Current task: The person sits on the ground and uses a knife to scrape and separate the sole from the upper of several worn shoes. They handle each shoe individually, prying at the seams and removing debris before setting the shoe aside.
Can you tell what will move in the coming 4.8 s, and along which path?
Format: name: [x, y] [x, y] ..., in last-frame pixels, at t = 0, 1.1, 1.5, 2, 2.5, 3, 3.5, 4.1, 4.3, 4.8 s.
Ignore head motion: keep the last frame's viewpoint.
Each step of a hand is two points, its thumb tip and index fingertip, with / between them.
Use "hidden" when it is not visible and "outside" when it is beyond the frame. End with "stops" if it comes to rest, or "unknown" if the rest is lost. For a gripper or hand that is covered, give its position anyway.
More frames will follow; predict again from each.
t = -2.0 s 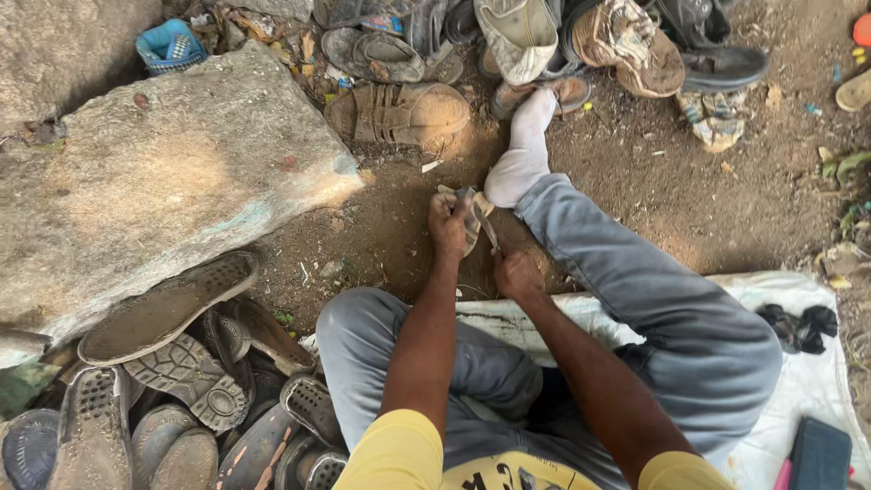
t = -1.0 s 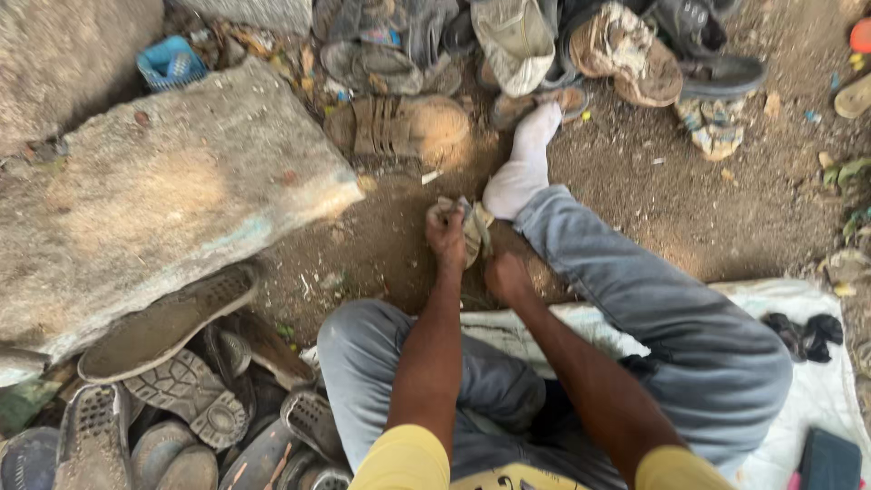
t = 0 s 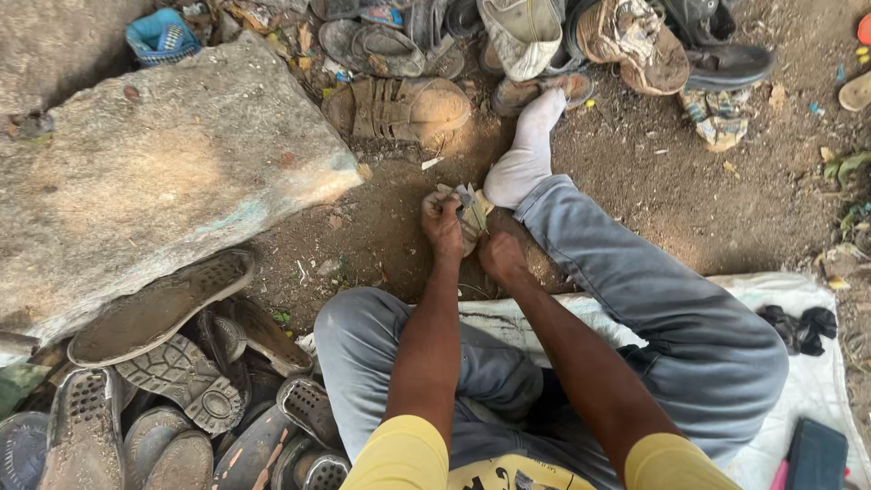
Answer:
knife with blue handle: [480, 222] [500, 229] [493, 234] [495, 231] [487, 231] [492, 244] [486, 245] [478, 226] [468, 210] [468, 220]
left hand: [454, 197]/[445, 195] [447, 184]/[414, 174] [474, 234]/[467, 218] [480, 241]/[472, 216] [466, 237]/[465, 221] [467, 232]/[466, 229] [477, 232]/[465, 227] [455, 220]/[457, 212] [457, 225]/[458, 221] [461, 232]/[456, 232]
right hand: [482, 237]/[489, 239] [500, 250]/[512, 233] [496, 256]/[505, 238] [499, 256]/[507, 246] [491, 247]/[499, 255] [497, 258]/[498, 245] [492, 263]/[497, 262] [492, 251]/[490, 218] [480, 233]/[487, 211] [481, 241]/[482, 214]

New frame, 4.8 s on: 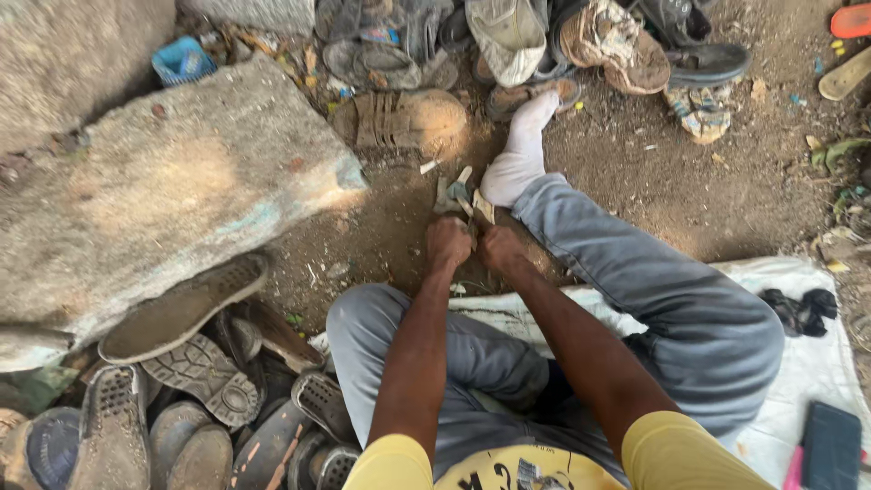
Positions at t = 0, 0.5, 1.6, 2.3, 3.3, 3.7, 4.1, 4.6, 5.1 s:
knife with blue handle: [471, 219] [471, 227] [519, 224] [668, 218] [711, 120] [734, 122] [631, 191] [630, 144] [651, 176]
small beige sandal: [470, 211] [475, 218] [487, 224] [465, 223] hidden hidden hidden hidden hidden
small shoe with blue-striped sole: [701, 112] [701, 112] [701, 112] [701, 112] [701, 112] [693, 99] [615, 146] [420, 184] [381, 116]
black leather shoe: [704, 65] [704, 65] [704, 65] [704, 65] [704, 65] [704, 65] [704, 65] [704, 65] [629, 156]
left hand: [464, 231]/[460, 231] [459, 233]/[458, 235] [482, 238]/[469, 214] [467, 238]/[466, 235] [469, 232]/[453, 224] [480, 234]/[467, 229] [463, 222]/[458, 222] [427, 206]/[416, 200] [467, 205]/[456, 197]
right hand: [484, 238]/[484, 213] [481, 259]/[481, 231] [501, 261]/[499, 251] [631, 241]/[625, 232] [681, 148]/[669, 146] [694, 121]/[689, 128] [598, 180]/[594, 180] [605, 170]/[598, 174] [620, 175]/[626, 183]

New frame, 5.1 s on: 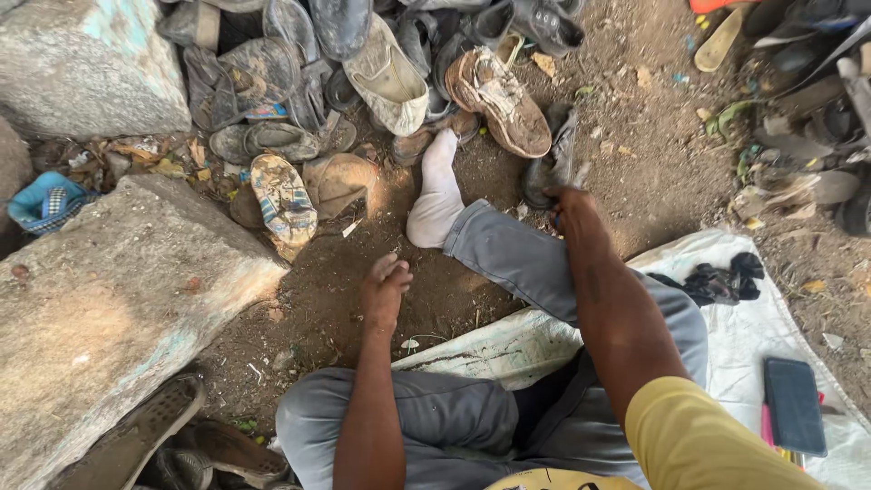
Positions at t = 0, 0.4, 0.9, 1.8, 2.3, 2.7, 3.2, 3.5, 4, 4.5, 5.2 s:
knife with blue handle: [578, 180] [636, 220] [428, 221] [450, 291] [410, 260] [425, 287] [427, 292] [425, 292] [417, 310] [417, 316] [423, 313]
black leather shoe: [553, 166] [575, 197] [395, 269] [409, 279] [400, 280] [396, 281] [398, 277] [400, 277] [400, 280] [407, 281] [420, 282]
left hand: [405, 262]/[394, 253] [407, 265]/[398, 255] [374, 301]/[373, 282] [412, 288]/[409, 278] [406, 285]/[409, 279] [408, 289]/[409, 283] [408, 284]/[407, 283] [410, 281]/[406, 278] [410, 283]/[403, 279] [406, 283]/[401, 279] [412, 308]/[406, 296]
right hand: [550, 185]/[558, 191] [584, 240]/[585, 245] [436, 251]/[443, 238] [465, 317]/[468, 306] [431, 289]/[439, 284] [447, 322]/[446, 297] [448, 326]/[447, 303] [430, 314]/[437, 315] [420, 321]/[420, 320] [422, 337]/[429, 334] [431, 332]/[432, 332]

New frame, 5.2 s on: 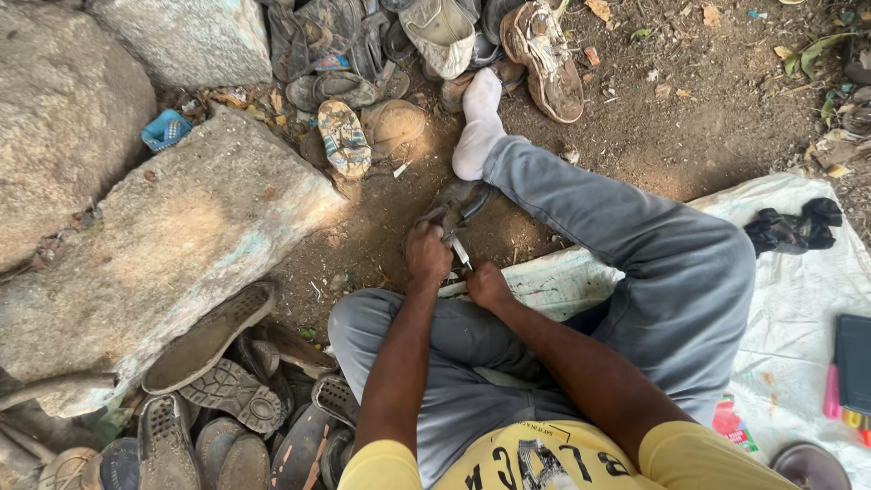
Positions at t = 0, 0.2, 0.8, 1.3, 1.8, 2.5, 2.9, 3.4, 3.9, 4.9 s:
knife with blue handle: [460, 252] [468, 244] [469, 242] [472, 234] [472, 232] [471, 238] [464, 247] [466, 276] [474, 267] [472, 264]
black leather shoe: [453, 214] [457, 214] [459, 208] [459, 207] [461, 201] [460, 209] [461, 210] [470, 213] [476, 216] [482, 219]
left hand: [447, 243]/[443, 231] [456, 232]/[451, 223] [429, 242]/[441, 229] [441, 245]/[438, 235] [462, 227]/[450, 225] [463, 227]/[452, 230] [464, 226]/[454, 229] [466, 221]/[456, 222] [479, 223]/[467, 225] [476, 214]/[478, 219]
right hand: [466, 269]/[468, 271] [471, 261]/[477, 262] [474, 255]/[486, 254] [475, 249]/[480, 250] [473, 250]/[478, 252] [469, 245]/[471, 243] [461, 255]/[470, 254] [464, 300]/[468, 289] [468, 280]/[468, 281] [463, 279]/[459, 272]

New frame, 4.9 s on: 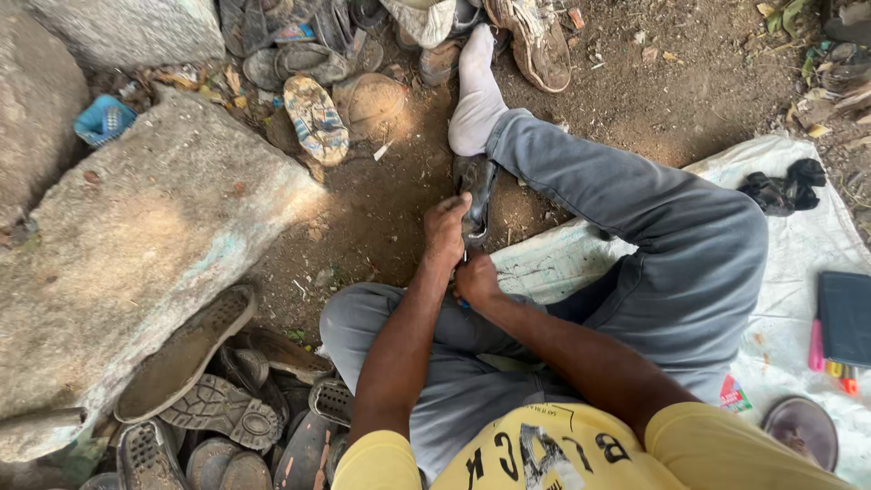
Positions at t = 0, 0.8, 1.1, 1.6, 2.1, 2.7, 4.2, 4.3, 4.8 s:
knife with blue handle: [465, 250] [482, 259] [476, 245] [491, 219] [489, 214] [483, 218] [473, 196] [472, 197] [465, 202]
black leather shoe: [474, 203] [475, 210] [477, 213] [454, 168] [417, 182] [419, 181] [412, 218] [413, 219] [411, 207]
left hand: [466, 198]/[469, 202] [454, 242]/[460, 234] [469, 247]/[465, 242] [471, 216]/[472, 204] [469, 193]/[462, 197] [468, 177]/[458, 180] [452, 192]/[446, 187] [451, 191]/[445, 187] [448, 184]/[442, 185]
right hand: [458, 267]/[453, 259] [477, 274]/[476, 275] [479, 270]/[484, 263] [495, 230]/[500, 219] [489, 224]/[490, 204] [486, 243]/[499, 242] [490, 208]/[497, 213] [485, 215]/[487, 207] [472, 224]/[479, 219]

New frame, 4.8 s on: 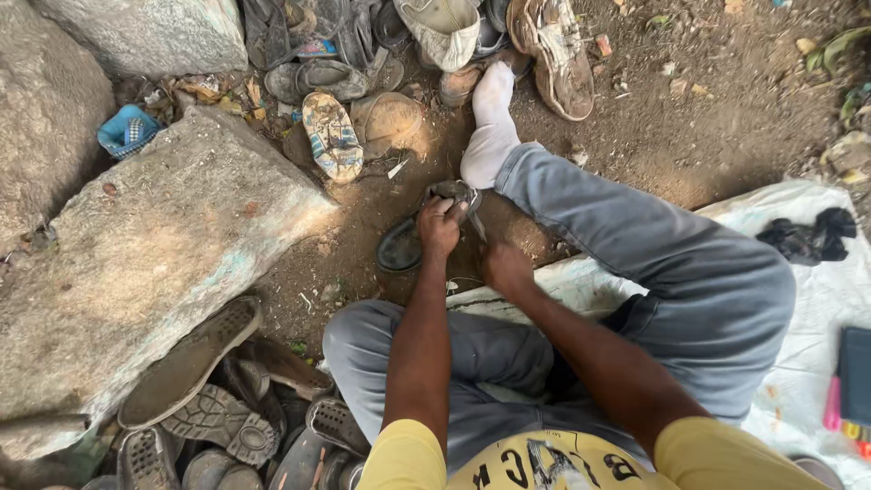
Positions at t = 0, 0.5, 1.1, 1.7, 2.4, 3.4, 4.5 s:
knife with blue handle: [478, 227] [469, 244] [463, 263] [455, 291] [467, 280] [477, 263] [483, 290]
black leather shoe: [423, 229] [423, 236] [425, 244] [423, 240] [438, 232] [460, 236] [473, 237]
left hand: [463, 209]/[456, 209] [455, 210]/[450, 211] [441, 208]/[440, 210] [431, 202]/[430, 201] [443, 241]/[435, 241] [469, 251]/[461, 246] [472, 243]/[474, 246]
right hand: [483, 251]/[490, 246] [476, 264]/[481, 261] [470, 293]/[477, 271] [467, 314]/[469, 296] [476, 299]/[487, 286] [473, 280]/[485, 281] [479, 305]/[491, 293]

